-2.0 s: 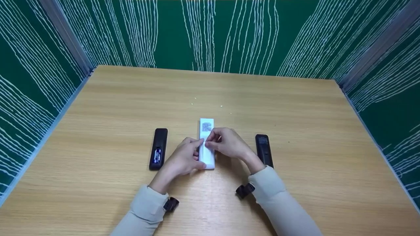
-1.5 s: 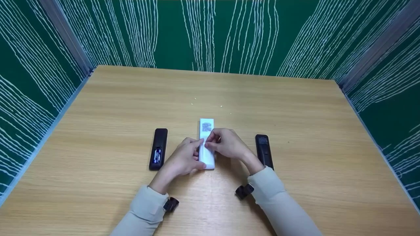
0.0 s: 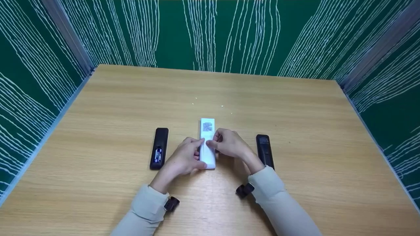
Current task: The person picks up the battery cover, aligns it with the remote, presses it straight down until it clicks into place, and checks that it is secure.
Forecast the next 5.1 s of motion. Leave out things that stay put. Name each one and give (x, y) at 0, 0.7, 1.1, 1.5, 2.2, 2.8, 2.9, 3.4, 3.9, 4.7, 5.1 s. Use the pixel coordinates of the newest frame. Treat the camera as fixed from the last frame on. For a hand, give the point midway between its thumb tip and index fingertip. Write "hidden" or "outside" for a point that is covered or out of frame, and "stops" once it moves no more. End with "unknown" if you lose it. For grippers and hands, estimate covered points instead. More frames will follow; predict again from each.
right hand: (220, 142) (221, 144) (221, 144) (221, 144) (221, 144) (222, 146) (222, 146) (222, 150) stops

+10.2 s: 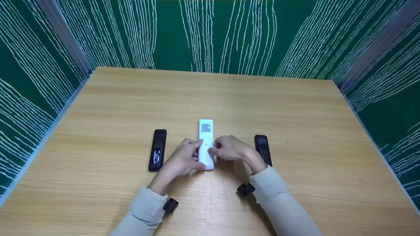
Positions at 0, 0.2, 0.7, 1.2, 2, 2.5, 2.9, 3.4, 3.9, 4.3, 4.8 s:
left hand: (211, 151) (211, 151) (211, 151) (211, 151) (194, 135) (171, 138) (164, 141) (162, 143) (162, 147) (163, 150) (164, 154)
right hand: (221, 152) (221, 150) (221, 148) (221, 142) (222, 133) (214, 128) (202, 130) (195, 133) (192, 135) (192, 135) (189, 137)

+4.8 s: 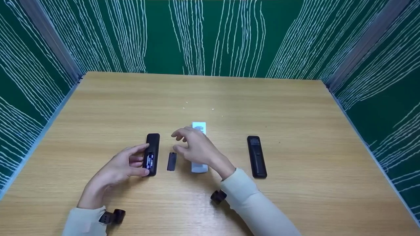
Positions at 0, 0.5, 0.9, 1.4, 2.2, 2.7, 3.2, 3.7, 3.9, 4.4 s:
black battery cover: (171, 162) (171, 162) (171, 162) (171, 162) (172, 161) (171, 161) (170, 159) (167, 156) (162, 153) (151, 156)
right hand: (182, 140) (181, 140) (180, 144) (181, 149) (181, 153) (181, 151) (179, 149) (175, 146) (171, 143) (160, 144)

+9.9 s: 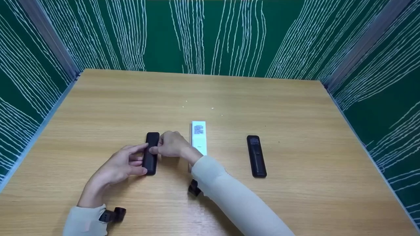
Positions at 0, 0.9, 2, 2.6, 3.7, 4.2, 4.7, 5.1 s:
right hand: (164, 149) (165, 150) (163, 159) (163, 163) (164, 154) (165, 152) (164, 155) (163, 159)

